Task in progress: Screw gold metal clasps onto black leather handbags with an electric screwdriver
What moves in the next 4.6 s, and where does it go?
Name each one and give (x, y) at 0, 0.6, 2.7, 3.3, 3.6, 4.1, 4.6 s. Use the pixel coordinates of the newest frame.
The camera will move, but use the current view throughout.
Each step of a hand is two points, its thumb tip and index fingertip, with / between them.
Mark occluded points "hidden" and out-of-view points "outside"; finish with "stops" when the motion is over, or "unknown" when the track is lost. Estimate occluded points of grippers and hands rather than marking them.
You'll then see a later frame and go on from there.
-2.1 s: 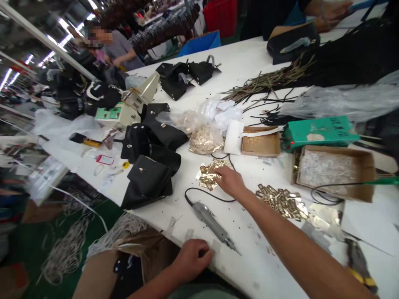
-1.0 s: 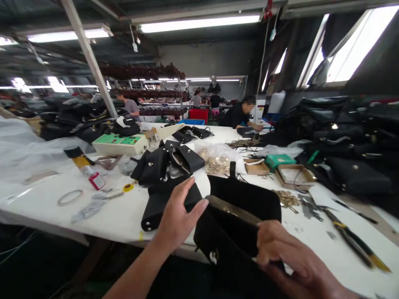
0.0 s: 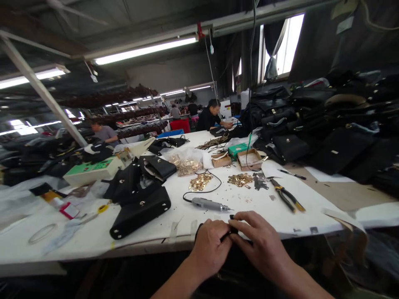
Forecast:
black leather handbag: (228, 262) (226, 248) (220, 246) (219, 253) (221, 248) (218, 233) (220, 234)
left hand: (231, 234)/(232, 240) (234, 247)/(229, 250) (213, 224)/(212, 230) (214, 222)/(214, 218) stops
right hand: (236, 237)/(229, 225) (228, 228)/(228, 236) (238, 249)/(243, 272) (239, 220)/(244, 227) (207, 184)/(207, 186) (201, 181)/(200, 182) (201, 181)/(201, 182)

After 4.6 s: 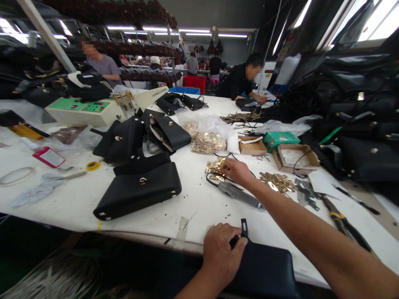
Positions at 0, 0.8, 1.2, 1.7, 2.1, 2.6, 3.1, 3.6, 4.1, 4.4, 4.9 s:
black leather handbag: (261, 276) outside outside outside outside outside outside outside outside outside outside
gold clasp plate: (223, 169) (264, 210) (273, 225) (269, 229) (271, 235) (279, 251) (287, 261) (287, 256) (275, 239) (270, 236) (267, 229)
left hand: (242, 240)/(244, 239) (250, 241)/(251, 240) (253, 248)/(255, 247) (259, 245)/(262, 242) (263, 244)/(270, 245) (273, 258)/(284, 260) (273, 262)/(285, 263) (278, 265)/(286, 262) (270, 242)/(272, 243) (265, 237)/(267, 236) (264, 231)/(266, 227)
right hand: (226, 169)/(224, 170) (265, 219)/(261, 202) (276, 233)/(268, 223) (273, 231)/(267, 215) (281, 246)/(278, 244) (295, 263)/(290, 260) (304, 279)/(297, 281) (299, 262)/(294, 261) (285, 243)/(278, 246) (280, 241)/(274, 240) (274, 231)/(270, 235)

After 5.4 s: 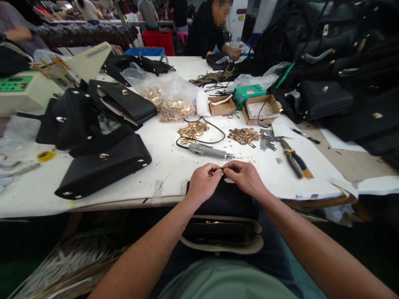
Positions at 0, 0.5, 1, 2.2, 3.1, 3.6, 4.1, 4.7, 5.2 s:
left hand: (219, 170)/(221, 171) (215, 182)/(217, 178) (214, 182)/(218, 179) (214, 182)/(217, 181) (217, 187)/(218, 182) (217, 187)/(220, 179) stops
right hand: (224, 171)/(222, 172) (220, 170)/(219, 172) (221, 170)/(218, 171) (224, 175)/(219, 166) stops

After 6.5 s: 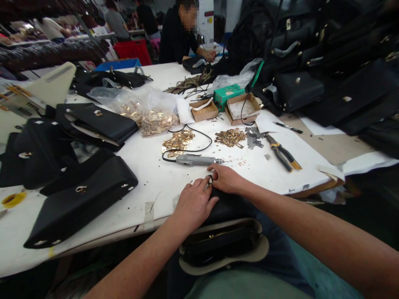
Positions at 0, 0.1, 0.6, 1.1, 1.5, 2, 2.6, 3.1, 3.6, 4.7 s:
gold clasp backing plate: hidden hidden hidden (240, 143) (226, 156) (210, 177) stops
right hand: (215, 184)/(207, 172) (215, 184)/(207, 172) (223, 166)/(221, 163) (240, 148)/(239, 148) (227, 158)/(224, 153) (211, 178)/(208, 173) (209, 178)/(209, 177) stops

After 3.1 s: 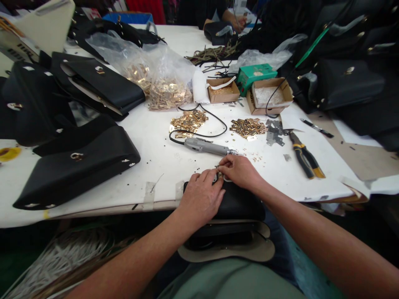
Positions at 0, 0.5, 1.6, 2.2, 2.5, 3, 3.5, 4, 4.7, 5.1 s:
gray electric screwdriver: (206, 146) (206, 146) (206, 146) (206, 146) (206, 146) (204, 145) (301, 121) (292, 131) (259, 148) (256, 149)
left hand: (223, 191)/(224, 179) (223, 190)/(224, 179) (223, 190)/(224, 178) (224, 190)/(224, 177) (224, 190)/(224, 177) (220, 188)/(224, 178) (222, 188)/(225, 178) (222, 188)/(226, 179) (231, 193)/(226, 181) (227, 189)/(225, 182)
right hand: (219, 168)/(219, 167) (219, 168)/(219, 168) (221, 167)/(219, 169) (221, 167)/(219, 169) (221, 167)/(218, 168) (208, 153)/(210, 144) (292, 120)/(285, 125) (278, 128)/(276, 134) (252, 137)/(248, 146) (248, 138)/(245, 148)

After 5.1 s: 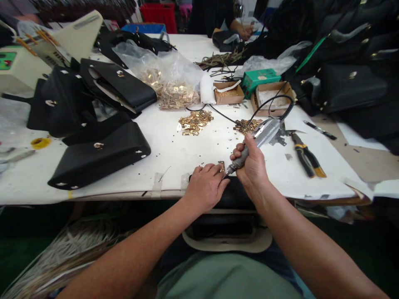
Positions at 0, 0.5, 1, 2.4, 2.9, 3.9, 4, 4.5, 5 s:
gray electric screwdriver: (256, 143) (256, 143) (261, 139) (237, 130) (245, 128) (233, 129) (233, 129) (299, 122) (293, 128)
left hand: (228, 181)/(227, 175) (228, 182)/(227, 175) (230, 185)/(227, 174) (230, 184)/(226, 172) (229, 184)/(228, 169) (225, 188)/(225, 171) (225, 188)/(225, 171) (224, 186)/(225, 174) (222, 187)/(224, 175)
right hand: (248, 133)/(246, 143) (248, 134)/(246, 142) (253, 128)/(250, 138) (218, 141)/(221, 149) (223, 135)/(226, 147) (213, 138)/(219, 148) (214, 136)/(219, 146) (277, 123)/(277, 130) (275, 126)/(276, 133)

